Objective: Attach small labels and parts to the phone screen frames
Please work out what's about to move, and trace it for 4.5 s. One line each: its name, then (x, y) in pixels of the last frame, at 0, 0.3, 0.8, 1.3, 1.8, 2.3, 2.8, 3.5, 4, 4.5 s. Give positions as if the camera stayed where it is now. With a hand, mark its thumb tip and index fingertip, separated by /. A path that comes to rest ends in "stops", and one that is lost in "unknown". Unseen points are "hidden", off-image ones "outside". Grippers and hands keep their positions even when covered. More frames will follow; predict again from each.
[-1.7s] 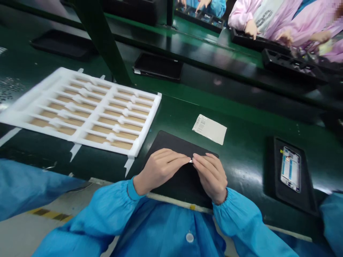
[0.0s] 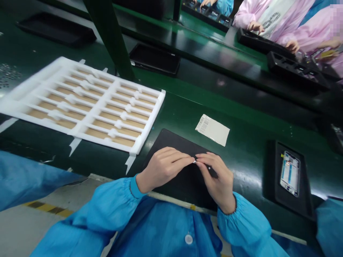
right hand: (199, 163)/(196, 162) (200, 161)/(199, 162) (215, 158)/(214, 161) (208, 166)/(212, 163) (204, 169)/(196, 163) (197, 169)/(195, 155) (200, 168)/(195, 164) (199, 164)/(197, 163) (206, 160)/(203, 159) (200, 165)/(195, 162)

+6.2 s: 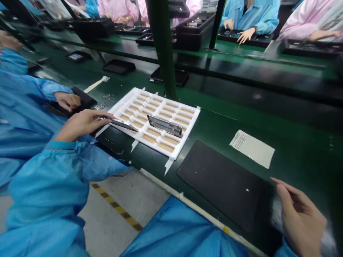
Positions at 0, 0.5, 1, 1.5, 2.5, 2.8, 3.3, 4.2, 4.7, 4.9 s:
silver phone screen frame: (165, 126) (165, 126) (166, 127) (204, 149) (245, 182) (248, 187) (249, 187) (259, 205) (257, 209) (256, 206)
right hand: (277, 184)/(276, 180) (275, 184)/(275, 181) (279, 187)/(276, 183) (241, 186)/(239, 175) (254, 189)/(248, 165) (258, 191)/(252, 168) (272, 201)/(250, 170) (268, 194)/(270, 175) (258, 193)/(258, 176) (259, 194)/(260, 176)

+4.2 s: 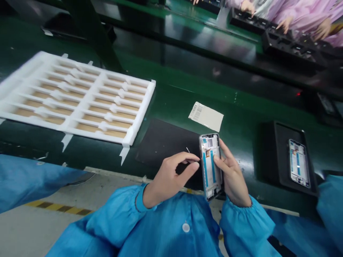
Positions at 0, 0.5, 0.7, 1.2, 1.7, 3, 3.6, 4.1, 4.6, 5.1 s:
silver phone screen frame: (211, 166) (208, 170) (208, 168) (205, 155) (211, 160) (184, 202) (189, 202) (192, 206) (210, 206) (164, 157)
left hand: (196, 163)/(199, 160) (204, 165)/(204, 165) (202, 164)/(204, 164) (177, 154)/(179, 149) (195, 166)/(194, 148) (171, 200)/(178, 201) (176, 197)/(179, 201) (176, 198)/(184, 189) (184, 199)/(193, 184) (156, 161)/(165, 153)
right hand: (215, 155)/(218, 139) (209, 156)/(210, 142) (210, 157)/(211, 142) (217, 159)/(207, 140) (215, 155)/(229, 137) (190, 203)/(201, 180) (191, 209)/(211, 195) unknown

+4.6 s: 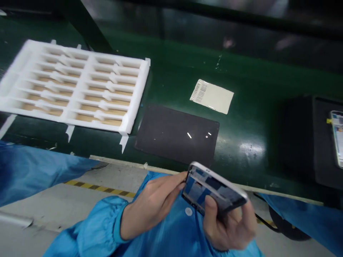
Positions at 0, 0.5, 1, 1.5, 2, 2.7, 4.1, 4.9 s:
silver phone screen frame: (212, 193) (162, 144) (169, 151) (165, 152) (159, 154) (157, 154) (165, 156) (163, 157)
short white strip part: (210, 133) (210, 133) (209, 134) (180, 153) (162, 152) hidden hidden hidden
left hand: (181, 187)/(191, 172) (147, 148)/(155, 140) (163, 155)/(174, 147) (161, 153)/(167, 146) (161, 153)/(164, 149) (160, 152)/(164, 148) (157, 162)/(167, 157) (157, 162)/(166, 157)
right hand: (205, 196)/(225, 189) (215, 133)/(214, 132) (213, 135)/(211, 134) (187, 159)/(178, 154) (173, 158)/(167, 149) (167, 163)/(162, 149) (177, 163)/(168, 157) (175, 165)/(170, 158)

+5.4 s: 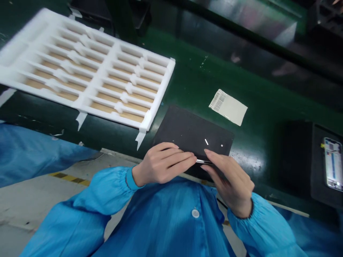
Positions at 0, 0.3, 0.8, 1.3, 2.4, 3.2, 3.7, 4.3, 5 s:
silver phone screen frame: (192, 161) (194, 160) (193, 160) (192, 161) (193, 161) (192, 163) (195, 161) (195, 159) (196, 154)
long thin white strip part: (206, 142) (206, 142) (206, 142) (206, 142) (206, 142) (206, 142) (206, 142) (218, 145) (237, 150)
left hand: (188, 163)/(195, 160) (188, 163)/(195, 160) (187, 163)/(196, 159) (188, 163)/(195, 160) (186, 163)/(196, 161) (187, 165)/(195, 163) (190, 165)/(202, 164) (189, 162)/(202, 160) (194, 160)/(207, 155)
right hand: (205, 167)/(206, 156) (204, 164)/(200, 161) (208, 160)/(206, 160) (204, 169)/(196, 162) (201, 164)/(199, 164) (203, 173)/(197, 169) (231, 149)/(228, 144) (212, 138)/(208, 140) (243, 149)/(241, 147)

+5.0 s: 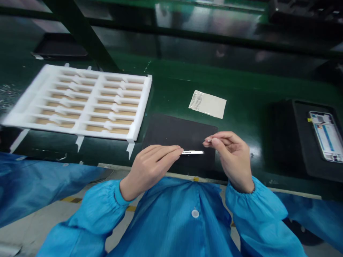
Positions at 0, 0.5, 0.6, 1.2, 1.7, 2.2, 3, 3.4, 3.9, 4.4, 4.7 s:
silver phone screen frame: (174, 153) (175, 153) (176, 153) (180, 152) (181, 152) (180, 153) (176, 154) (175, 153) (172, 154) (178, 160) (191, 160)
long thin white strip part: (209, 141) (184, 152) (185, 152) (189, 151) (190, 152) (189, 152) hidden hidden hidden hidden hidden
left hand: (173, 159)/(183, 152) (180, 157)/(183, 153) (179, 157)/(182, 155) (180, 155)/(184, 153) (180, 155)/(183, 153) (181, 156)/(184, 153) (175, 159)/(187, 155) (174, 158)/(186, 153) (164, 154)/(167, 152) (174, 153)/(175, 153) (182, 149)/(181, 142)
right hand: (212, 140)/(212, 138) (188, 152)/(187, 153) (187, 153)/(186, 153) (195, 153)/(200, 150) (196, 154)/(198, 154) (198, 155)/(197, 148) (198, 159)/(190, 152) (196, 158)/(187, 153) (188, 155)/(185, 152) (192, 148)/(186, 148) (194, 134)/(191, 133)

